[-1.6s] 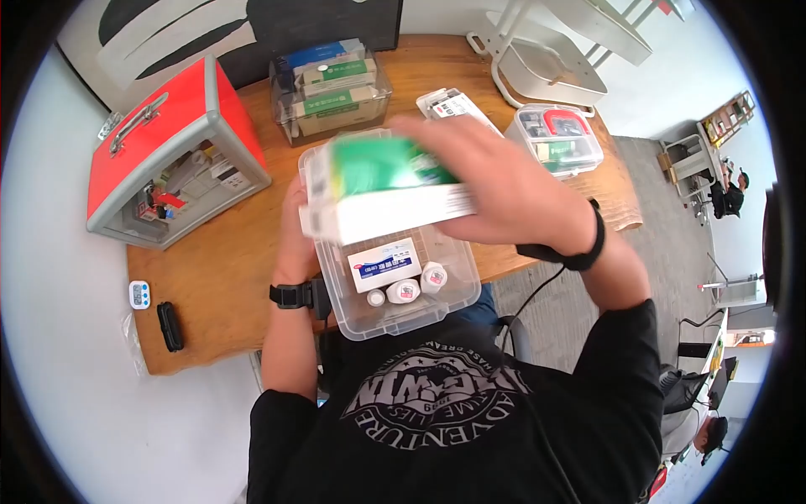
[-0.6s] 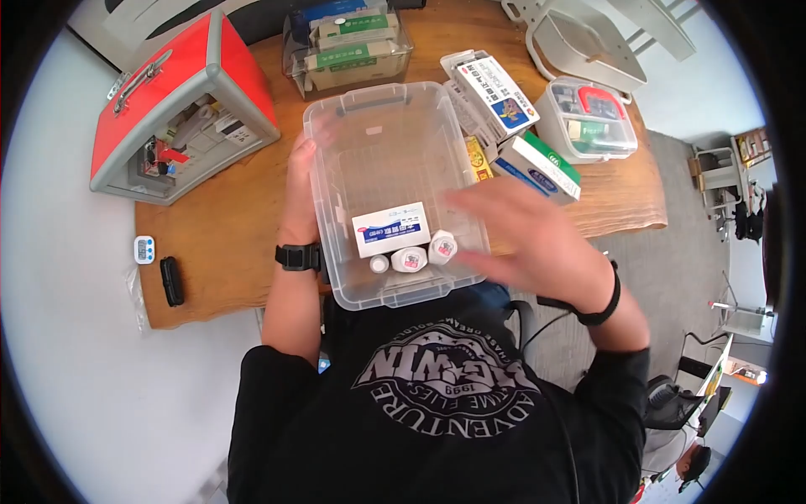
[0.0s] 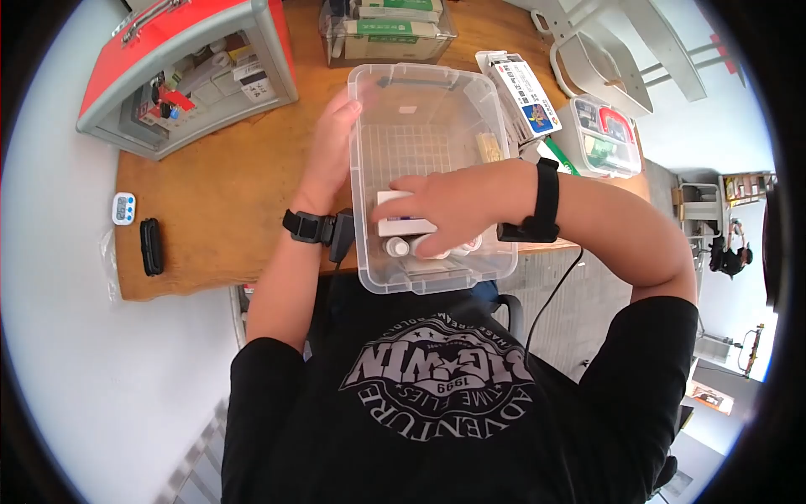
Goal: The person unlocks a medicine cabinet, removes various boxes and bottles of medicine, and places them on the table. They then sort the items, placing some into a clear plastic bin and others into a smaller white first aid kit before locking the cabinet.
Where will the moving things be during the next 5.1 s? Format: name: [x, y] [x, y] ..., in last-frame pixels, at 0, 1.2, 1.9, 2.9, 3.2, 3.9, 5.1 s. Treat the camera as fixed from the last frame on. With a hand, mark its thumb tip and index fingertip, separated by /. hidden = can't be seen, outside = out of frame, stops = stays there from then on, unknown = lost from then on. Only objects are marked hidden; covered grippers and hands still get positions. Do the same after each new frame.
clear plastic bin: [431, 176] [390, 160] [413, 152] [404, 156] [356, 158] [366, 160] [362, 133]
pair of green, white and blue medicine boxes: [554, 157] [554, 157] [554, 157] [554, 157] [554, 157] [579, 164] [575, 178]
small white box with blue stripe: [401, 213] [459, 93] [467, 97] stops
three small white medicine bottles: [426, 248] [426, 248] [427, 213] [489, 99] [480, 132] [485, 150] [485, 150]
left hand: [354, 101]/[374, 84] [292, 118]/[303, 91] [335, 87]/[345, 67] [324, 88]/[334, 67] [268, 97]/[290, 72] [280, 89]/[299, 71] [284, 71]/[307, 59]
right hand: [430, 252]/[379, 220] [459, 97]/[470, 59] [454, 214]/[423, 219] [527, 120]/[474, 90] [499, 141]/[465, 120] [543, 169]/[539, 139] [536, 194]/[535, 181]

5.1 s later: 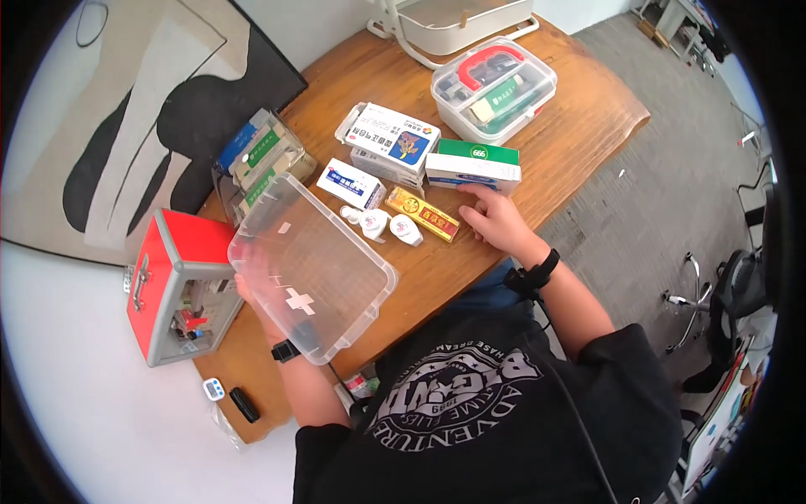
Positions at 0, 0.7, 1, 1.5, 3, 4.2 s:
clear plastic bin: [310, 267] [311, 265] [302, 252] [300, 254] [305, 260] [305, 260]
white medicine box with blue flower picture: [390, 136] [390, 136] [390, 136] [380, 133] [404, 312] [393, 317]
left hand: [230, 275]/[242, 246] [347, 328]/[317, 309] [331, 324]/[312, 311] [334, 323]/[314, 312] [341, 343]/[338, 337] [367, 360]/[333, 325]
right hand: [463, 208]/[460, 192] [446, 237]/[453, 205] [440, 203]/[446, 163] [400, 173]/[384, 127] [444, 326]/[407, 322] [437, 322]/[414, 275]

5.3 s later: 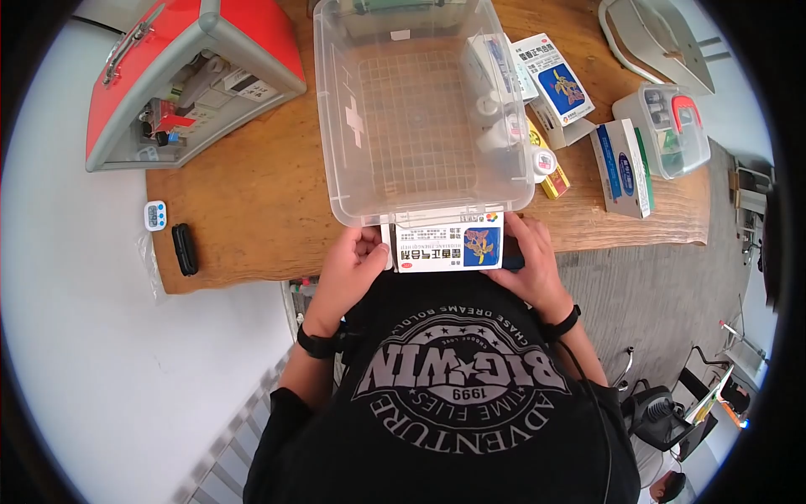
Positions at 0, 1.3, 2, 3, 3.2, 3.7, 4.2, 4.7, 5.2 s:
white medicine box with blue flower picture: [447, 241] [436, 258] [448, 240] [387, 216] [442, 12] [431, 46] [440, 66] [449, 63] [435, 59]
left hand: [385, 245]/[381, 233] [388, 258]/[381, 258] [385, 263]/[381, 221] [331, 268]/[298, 192] [391, 50]/outside [396, 60]/[393, 27] [400, 73]/[408, 38] [408, 78]/[410, 47] [406, 59]/[407, 27]
right hand: [488, 268]/[506, 207] [489, 283]/[495, 224] [508, 256]/[502, 216] [518, 236]/[499, 210] [525, 228]/[508, 204] [527, 228]/[512, 206] [525, 228]/[511, 205] [527, 225]/[513, 204] [571, 223]/[561, 211]

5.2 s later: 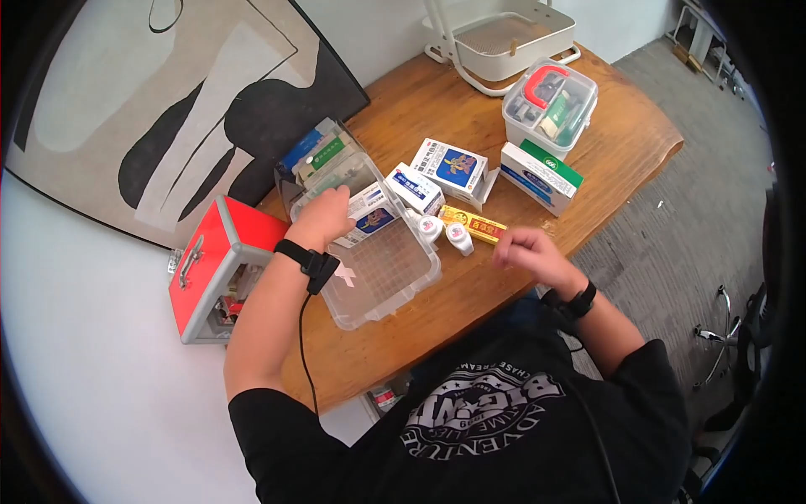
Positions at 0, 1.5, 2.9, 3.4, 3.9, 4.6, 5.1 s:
white medicine box with blue flower picture: [451, 168] [445, 163] [427, 329] [434, 324] [426, 319] [434, 317] [434, 317]
left hand: [351, 223]/[342, 203] [361, 342]/[333, 325] [393, 354]/[388, 350] [416, 355]/[390, 343] [405, 342]/[386, 325] [400, 338]/[385, 324] [399, 335]/[399, 323]
right hand: [501, 254]/[492, 252] [458, 194]/[454, 152] [465, 339]/[424, 321] [488, 309]/[489, 293] [473, 324]/[465, 275] [491, 310]/[477, 271] [488, 307]/[479, 288]

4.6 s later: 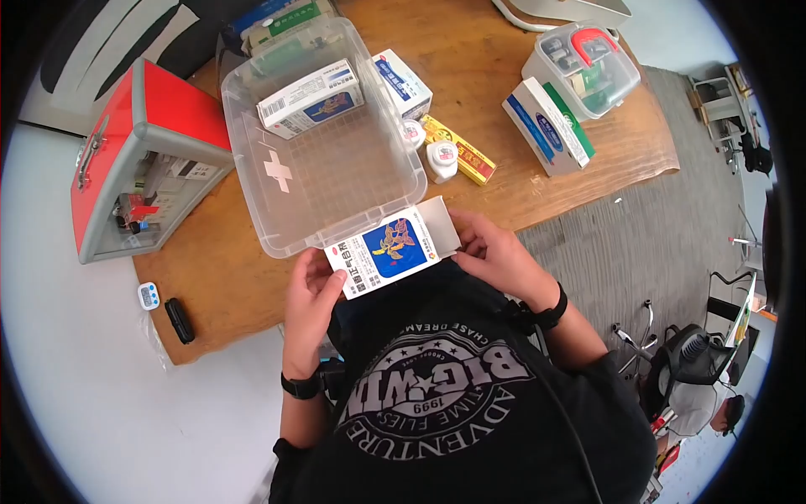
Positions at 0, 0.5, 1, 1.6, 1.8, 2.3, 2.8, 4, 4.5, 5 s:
white medicine box with blue flower picture: [384, 251] [384, 251] [386, 252] [393, 251] [393, 251] [393, 252] [391, 248] [395, 256] [376, 319] [327, 98]
left hand: [339, 271]/[319, 247] [337, 267]/[338, 250] [342, 269]/[337, 251] [348, 267]/[341, 248] [345, 267]/[337, 241] [350, 269]/[345, 249] [356, 284]/[335, 255] [367, 293]/[363, 250] [332, 337]/[325, 294] [302, 128]/[286, 94]
right hand: [458, 260]/[451, 207] [455, 255]/[450, 230] [443, 255]/[443, 228] [443, 238]/[437, 216] [451, 229]/[445, 216] [445, 249]/[441, 235] [448, 256]/[445, 237] [440, 260]/[422, 219] [474, 259]/[461, 198] [486, 230]/[477, 201]

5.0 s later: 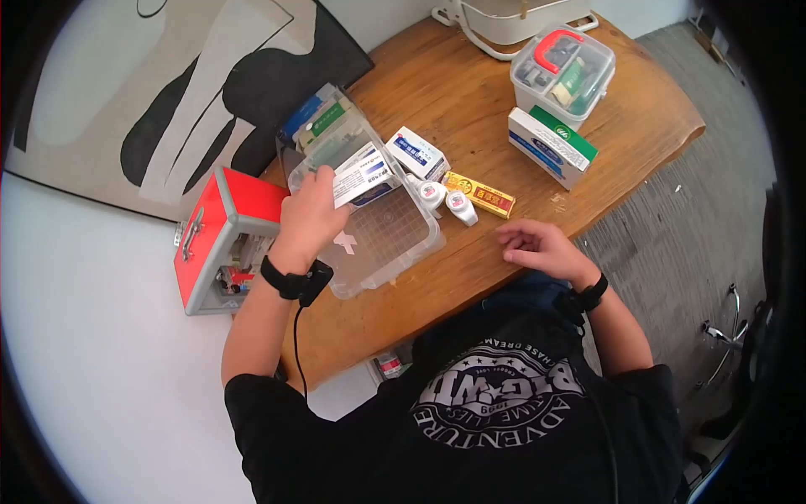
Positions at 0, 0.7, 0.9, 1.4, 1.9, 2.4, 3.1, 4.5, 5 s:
small white box with blue stripe: [417, 154] [417, 154] [417, 154] [417, 154] [417, 154] [417, 154] [421, 135] [342, 225] [345, 222]
white medicine box with blue flower picture: [361, 180] [377, 187] [378, 189] [379, 190] [374, 194] [374, 194] [374, 194] [374, 194] hidden
left hand: [346, 206]/[330, 184] [360, 218]/[342, 187] [359, 217]/[341, 192] [370, 215]/[352, 196] [370, 219]/[337, 215] [346, 315]/[357, 333] [369, 315]/[369, 330] [362, 316]/[362, 335] [361, 316]/[360, 335]
right hand: [508, 255]/[498, 232] [506, 253]/[497, 233] [506, 252]/[497, 232] [506, 253]/[498, 234] [503, 241]/[508, 239] [430, 164]/[427, 146] [424, 156]/[420, 126] [348, 213]/[320, 234] [361, 214]/[328, 231]

